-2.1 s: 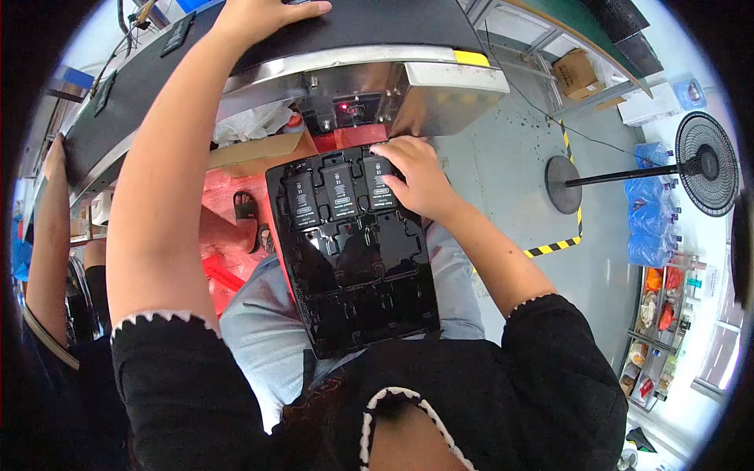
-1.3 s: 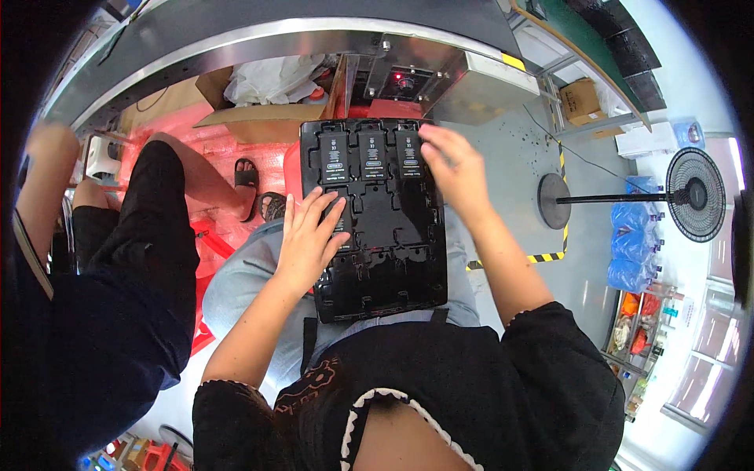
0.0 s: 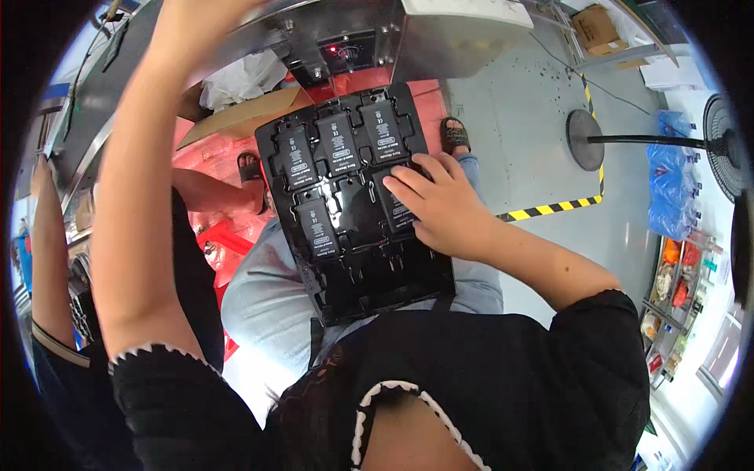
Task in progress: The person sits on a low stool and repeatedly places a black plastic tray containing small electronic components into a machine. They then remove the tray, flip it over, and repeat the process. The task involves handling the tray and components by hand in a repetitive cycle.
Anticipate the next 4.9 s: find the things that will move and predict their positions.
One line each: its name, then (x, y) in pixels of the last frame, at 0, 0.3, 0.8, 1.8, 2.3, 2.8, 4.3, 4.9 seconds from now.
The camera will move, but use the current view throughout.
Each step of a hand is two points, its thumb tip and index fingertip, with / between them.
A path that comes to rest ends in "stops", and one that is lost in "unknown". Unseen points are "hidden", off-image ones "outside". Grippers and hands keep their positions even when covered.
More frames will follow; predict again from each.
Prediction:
black plastic tray: hidden hidden hidden (44, 207) (44, 207) (44, 207) (178, 24) (223, 92)
black phone battery: (114, 47) (114, 47) (156, 17) outside (375, 267) (378, 276) stops
black phone battery: hidden hidden (80, 94) hidden hidden (275, 146) (340, 294) (340, 294)
black phone battery: hidden hidden hidden hidden hidden hidden outside (516, 102)
left hand: outside (363, 246)/(362, 185) (378, 239)/(363, 189) (175, 11)/outside outside (308, 178)/(256, 82) (193, 88)/(220, 78) (150, 160)/(163, 138)
right hand: (419, 221)/(384, 181) (401, 219)/(377, 179) (397, 162)/(382, 138) (294, 14)/outside (389, 282)/(357, 248) (375, 262)/(366, 257) outside (501, 63)/(493, 57)

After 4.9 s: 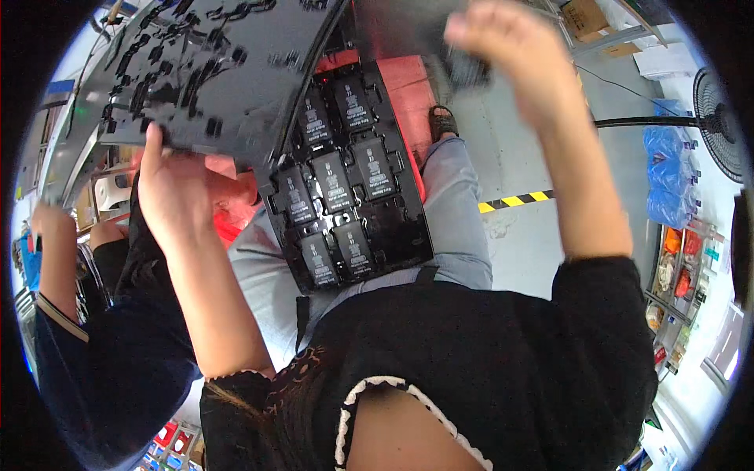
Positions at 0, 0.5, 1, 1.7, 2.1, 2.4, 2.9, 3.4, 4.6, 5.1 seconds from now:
black plastic tray: (212, 77) (240, 208) (323, 219) (335, 178) (343, 189) (336, 185) stops
black phone battery: (468, 61) (399, 233) hidden hidden hidden hidden hidden hidden hidden hidden
black phone battery: hidden hidden hidden hidden outside outside outside (322, 127) (308, 123) (308, 123)
black phone battery: hidden hidden hidden (149, 12) (149, 12) (149, 12) outside outside hidden hidden
black phone battery: hidden hidden hidden (113, 30) (113, 30) (113, 30) hidden hidden outside (364, 111)
left hand: (148, 133)/(160, 116) (147, 285)/(161, 263) (239, 241)/(238, 223) (277, 211)/(272, 189) (289, 236)/(282, 215) (220, 66)/(204, 27) outside outside (329, 148)/(319, 97) (330, 128)/(325, 86)
right hand: (446, 26)/(443, 24) (393, 210)/(396, 195) (385, 183)/(388, 164) (391, 165)/(392, 145) (409, 177)/(420, 176) outside outside (314, 113)/(319, 100) outside (359, 110)/(350, 87)

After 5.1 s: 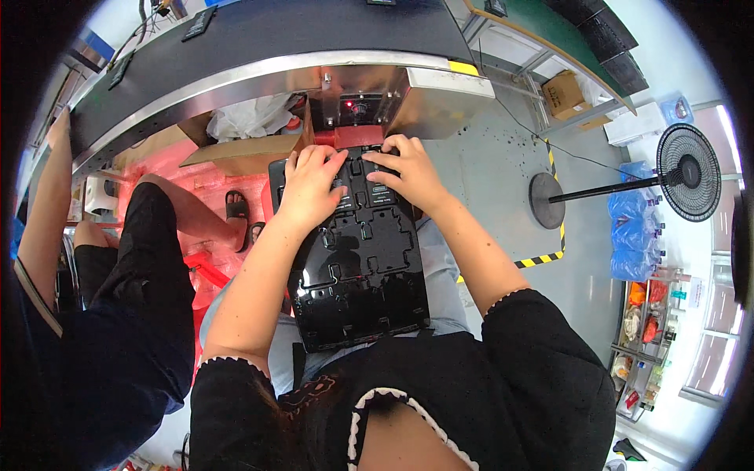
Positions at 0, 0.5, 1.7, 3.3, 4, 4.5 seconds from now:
black phone battery: (381, 2) (431, 7) (348, 250) stops
black phone battery: (198, 24) (198, 24) (308, 251) (311, 256) stops
black phone battery: (119, 72) (119, 72) (119, 72) (386, 241) stops
black phone battery: hidden (87, 95) hidden (284, 80) (321, 317) (323, 309)
left hand: (344, 193)/(346, 154) (385, 225)/(391, 185) (310, 277)/(313, 214) (279, 97)/(295, 26) (327, 342)/(329, 294) (332, 338)/(338, 306)
right hand: (373, 181)/(368, 158) outside/(450, 5) (346, 243)/(343, 230) (389, 234)/(380, 220) (389, 203)/(384, 181) outside

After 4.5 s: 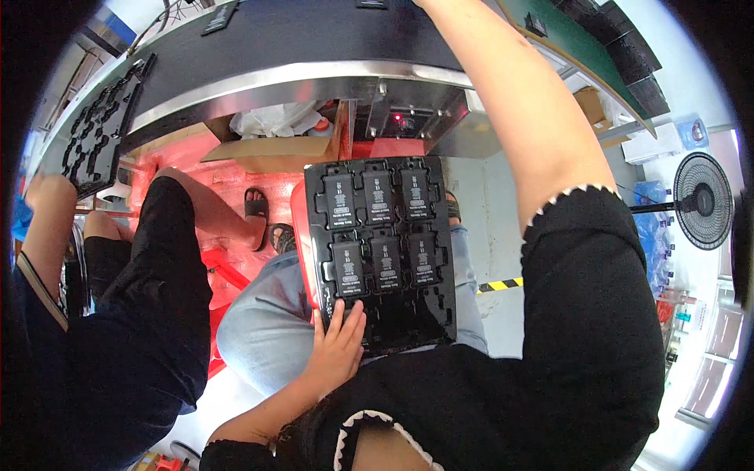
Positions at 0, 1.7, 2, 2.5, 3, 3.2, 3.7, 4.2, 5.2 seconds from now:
black plastic tray: (106, 127) (106, 127) (106, 127) (243, 71) (346, 234) (353, 247) (370, 248) (376, 255) (382, 254)
black phone battery: (372, 4) (427, 320) (427, 318) (427, 318) hidden hidden hidden hidden hidden
black phone battery: (219, 18) hidden (378, 321) (385, 306) hidden hidden hidden hidden hidden
left hand: (355, 348)/(364, 318) (431, 114)/(427, 33) (386, 348)/(397, 305) (397, 327)/(391, 293) (269, 269)/(270, 252) (278, 251)/(272, 239) (303, 236)/(299, 235) (308, 243)/(308, 245) (409, 19)/outside
right hand: outside (427, 312)/(432, 290) (449, 283)/(457, 263) (407, 85)/(403, 43) (358, 371)/(349, 344) (401, 260)/(414, 225) (423, 247)/(433, 217) (434, 237)/(432, 231) (505, 15)/(511, 18)

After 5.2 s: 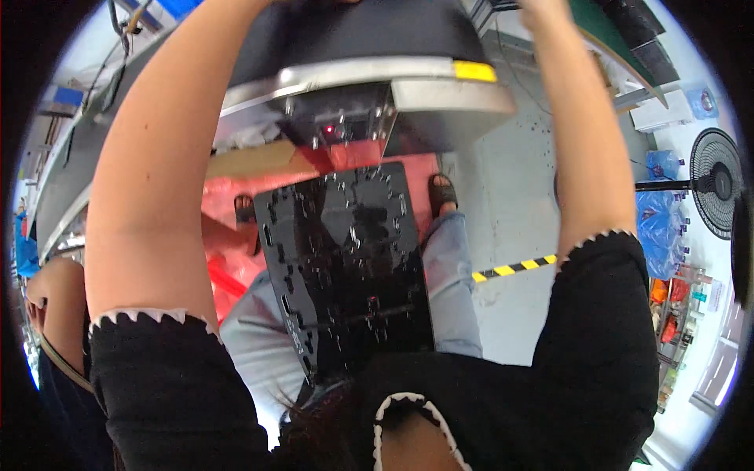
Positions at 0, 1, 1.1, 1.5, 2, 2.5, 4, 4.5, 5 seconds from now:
black phone battery: hidden outside outside outside (385, 202) (376, 207) stops
black phone battery: hidden (221, 10) (221, 10) outside outside (423, 4) (309, 291) stops
black phone battery: hidden (99, 99) (99, 99) (99, 99) (99, 99) (99, 99) (409, 264) (392, 276) (387, 280)
black phone battery: hidden (60, 152) (60, 152) (60, 152) (60, 152) (60, 152) (60, 152) (60, 152) (346, 275)
left hand: outside (303, 253)/(299, 197) (303, 253)/(298, 198) (271, 78)/(264, 29) (347, 1)/outside (398, 2)/outside (302, 0)/outside (382, 9)/outside (341, 308)/(353, 254)
right hand: outside outside outside outside (378, 197)/(384, 170) (385, 231)/(398, 193) (415, 257)/(398, 215) (394, 266)/(394, 239) (466, 197)/(470, 170)

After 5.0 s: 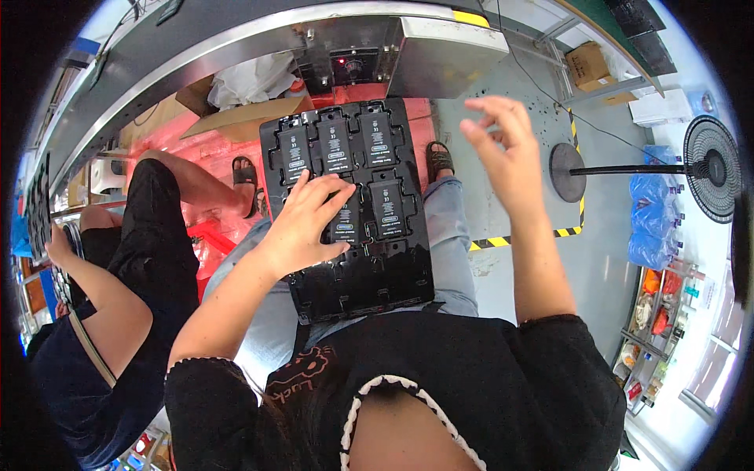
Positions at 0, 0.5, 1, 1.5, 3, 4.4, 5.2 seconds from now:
black plastic tray: (39, 210) (39, 210) (39, 210) (39, 210) (39, 210) (351, 226) (345, 202)
black phone battery: hidden outside (369, 61) (358, 280) (357, 282) hidden hidden
left hand: (338, 247)/(352, 189) (347, 228)/(347, 181) outside (310, 86)/outside (238, 133)/(248, 116) (269, 216)/(264, 197) (203, 78)/(195, 49)
right hand: (462, 128)/(466, 105) outside outside (364, 260)/(362, 246) outside (398, 189)/(418, 160) outside

